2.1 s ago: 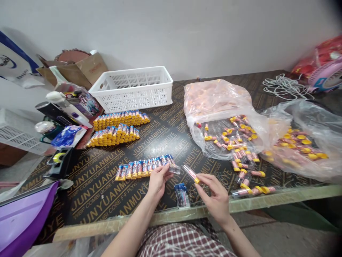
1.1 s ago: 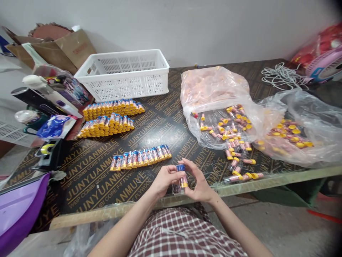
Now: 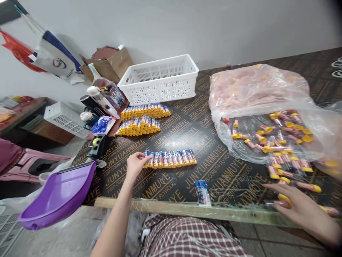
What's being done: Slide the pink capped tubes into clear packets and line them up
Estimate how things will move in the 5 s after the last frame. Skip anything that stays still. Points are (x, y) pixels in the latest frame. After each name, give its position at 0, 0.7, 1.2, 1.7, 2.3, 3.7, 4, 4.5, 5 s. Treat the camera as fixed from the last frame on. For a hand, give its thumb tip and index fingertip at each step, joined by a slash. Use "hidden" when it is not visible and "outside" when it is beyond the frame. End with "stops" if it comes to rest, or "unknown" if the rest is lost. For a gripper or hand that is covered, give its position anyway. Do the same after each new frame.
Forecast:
pink tube with yellow cap: (278, 203) (238, 189) (231, 182) (221, 176) (209, 176) (216, 190) (216, 190) (189, 156) (190, 156)
clear packet with blue top: (202, 193) (202, 192) (202, 193) (198, 169) (197, 170) (209, 185) (209, 184) (185, 153) (185, 153)
left hand: (155, 157)/(148, 157) (202, 185)/(200, 182) (202, 184)/(199, 184) (197, 166)/(194, 165) (195, 163)/(193, 165) (219, 187)/(218, 189) (219, 187)/(218, 190) (193, 155)/(188, 149) (193, 154)/(187, 146)
right hand: (268, 199)/(260, 185) (235, 191)/(233, 188) (225, 182)/(225, 182) (227, 187)/(224, 178) (218, 189)/(214, 180) (217, 200)/(217, 171) (216, 199)/(217, 171) (204, 162)/(203, 151) (203, 156)/(200, 149)

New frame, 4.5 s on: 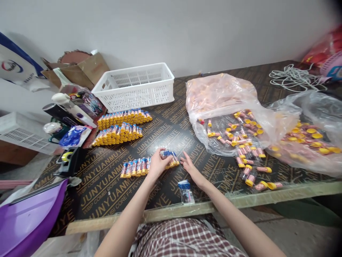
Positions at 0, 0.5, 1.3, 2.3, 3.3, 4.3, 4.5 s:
pink tube with yellow cap: hidden hidden hidden (197, 172) (183, 176) (191, 187) (190, 188)
clear packet with blue top: (186, 192) (186, 192) (186, 193) (177, 170) (178, 171) (189, 183) (189, 183)
left hand: (174, 157)/(169, 152) (174, 156)/(169, 149) (185, 186)/(183, 186) (178, 173)/(171, 165) (176, 166)/(175, 165) (192, 180)/(191, 181) (192, 180)/(190, 180)
right hand: (184, 162)/(184, 151) (183, 156)/(180, 150) (236, 162)/(239, 157) (203, 179)/(200, 172) (194, 185)/(186, 176) (196, 197)/(192, 168) (195, 198)/(192, 168)

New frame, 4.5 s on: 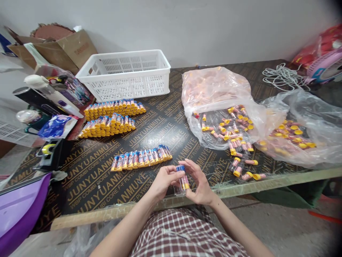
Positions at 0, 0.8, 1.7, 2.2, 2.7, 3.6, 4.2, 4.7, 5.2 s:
pink tube with yellow cap: (184, 180) (157, 152) hidden hidden hidden hidden hidden hidden hidden
clear packet with blue top: (183, 176) (157, 149) hidden hidden hidden hidden hidden hidden hidden
pink tube with yellow cap: hidden hidden hidden (227, 151) (188, 158) (177, 166) (184, 178) stops
clear packet with blue top: hidden (178, 184) (180, 184) (180, 184) (166, 155) (169, 159) (182, 173) stops
left hand: (185, 173)/(184, 173) (162, 148)/(155, 144) (173, 176)/(172, 179) (175, 176)/(172, 177) (168, 157)/(165, 156) (170, 156)/(166, 153) (186, 171)/(185, 171) stops
right hand: (188, 189)/(186, 161) (180, 169)/(183, 149) (236, 155)/(234, 146) (224, 152)/(225, 143) (194, 166)/(193, 159) (187, 173)/(180, 167) (188, 185)/(185, 158) (188, 186)/(188, 158) (185, 185)/(186, 157)

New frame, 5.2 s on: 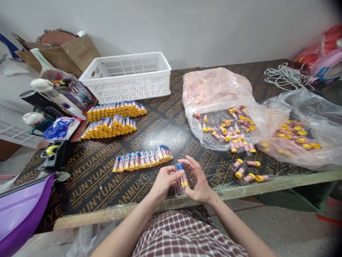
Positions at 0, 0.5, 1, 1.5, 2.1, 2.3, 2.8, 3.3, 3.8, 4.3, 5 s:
pink tube with yellow cap: (183, 178) (150, 152) hidden hidden hidden hidden hidden hidden hidden hidden hidden
clear packet with blue top: (181, 175) (149, 150) hidden hidden hidden hidden hidden hidden hidden hidden hidden
pink tube with yellow cap: hidden hidden hidden hidden (216, 151) (208, 151) (208, 151) (197, 153) (196, 159) (199, 158) (200, 159)
left hand: (185, 172)/(184, 172) (157, 149)/(150, 145) (177, 177)/(175, 177) (174, 179)/(174, 182) (174, 179)/(172, 183) (176, 178)/(175, 177) (205, 158)/(203, 151) (195, 151)/(194, 154) (189, 151)/(195, 156) (186, 160)/(187, 159) (173, 180)/(172, 181)
right hand: (185, 186)/(186, 158) (200, 159)/(203, 145) (227, 139)/(239, 134) (221, 141)/(224, 139) (213, 151)/(214, 151) (222, 139)/(222, 137) (223, 128)/(224, 124) (221, 133)/(220, 126) (201, 161)/(198, 157) (202, 159)/(200, 157) (199, 160)/(197, 149)

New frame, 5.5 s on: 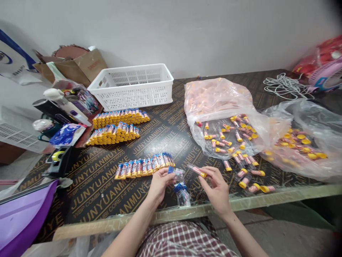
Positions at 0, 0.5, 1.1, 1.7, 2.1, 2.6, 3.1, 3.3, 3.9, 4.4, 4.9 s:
pink tube with yellow cap: (197, 171) (189, 172) (185, 184) (187, 187) (186, 187) (150, 164) hidden hidden hidden hidden hidden
clear packet with blue top: (176, 173) (173, 166) (183, 179) (186, 183) (184, 182) (150, 160) hidden hidden hidden hidden hidden
pink tube with yellow cap: (227, 164) (227, 164) (227, 164) (227, 164) (227, 164) (227, 164) (225, 164) (219, 164) (196, 172) (192, 173) (185, 181)
clear packet with blue top: hidden hidden hidden hidden hidden (182, 194) (183, 193) (182, 193) (177, 169) (176, 168) (180, 175)
left hand: (177, 173)/(173, 172) (169, 163)/(170, 167) (186, 175)/(186, 177) (189, 179)/(188, 180) (189, 179)/(185, 181) (155, 157)/(148, 154) (179, 190)/(175, 191) (176, 188)/(174, 191) (178, 173)/(173, 168) (171, 165)/(170, 170) (181, 172)/(181, 168)
right hand: (201, 176)/(199, 171) (195, 182)/(191, 173) (190, 190)/(189, 167) (192, 196)/(189, 169) (189, 197)/(189, 168) (222, 162)/(226, 156) (223, 165)/(225, 160) (218, 166)/(217, 162) (202, 181)/(200, 173) (199, 184)/(196, 176) (193, 187)/(189, 173)

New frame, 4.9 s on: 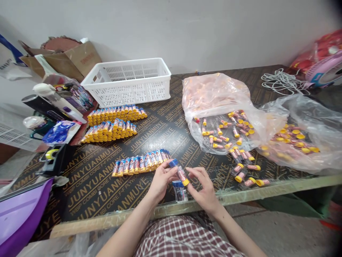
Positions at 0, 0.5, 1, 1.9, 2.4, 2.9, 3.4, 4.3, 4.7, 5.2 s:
pink tube with yellow cap: (182, 176) (186, 186) (187, 185) (140, 161) hidden hidden hidden hidden hidden hidden
clear packet with blue top: (178, 171) (185, 182) (185, 181) (140, 158) hidden hidden hidden hidden hidden hidden
pink tube with yellow cap: hidden hidden hidden hidden hidden (218, 165) (206, 167) (196, 166) (183, 172) (182, 176)
clear packet with blue top: hidden hidden hidden (180, 190) (180, 190) (181, 190) (181, 190) (175, 165) (174, 165) (178, 169)
pink tube with yellow cap: hidden hidden hidden hidden hidden (220, 160) (205, 173) (201, 188) stops
left hand: (179, 168)/(179, 164) (188, 179)/(187, 179) (188, 180)/(188, 179) (152, 159)/(144, 156) (163, 166)/(161, 169) (179, 186)/(176, 184) (176, 182)/(176, 185) (171, 160)/(170, 163) (168, 159)/(169, 162) (180, 169)/(178, 164)
right hand: (191, 182)/(187, 168) (191, 194)/(186, 167) (191, 194)/(188, 166) (216, 165)/(227, 148) (235, 156)/(244, 151) (216, 169)/(219, 158) (205, 169)/(204, 165) (201, 176)/(200, 169) (192, 182)/(189, 174) (190, 182)/(186, 172)

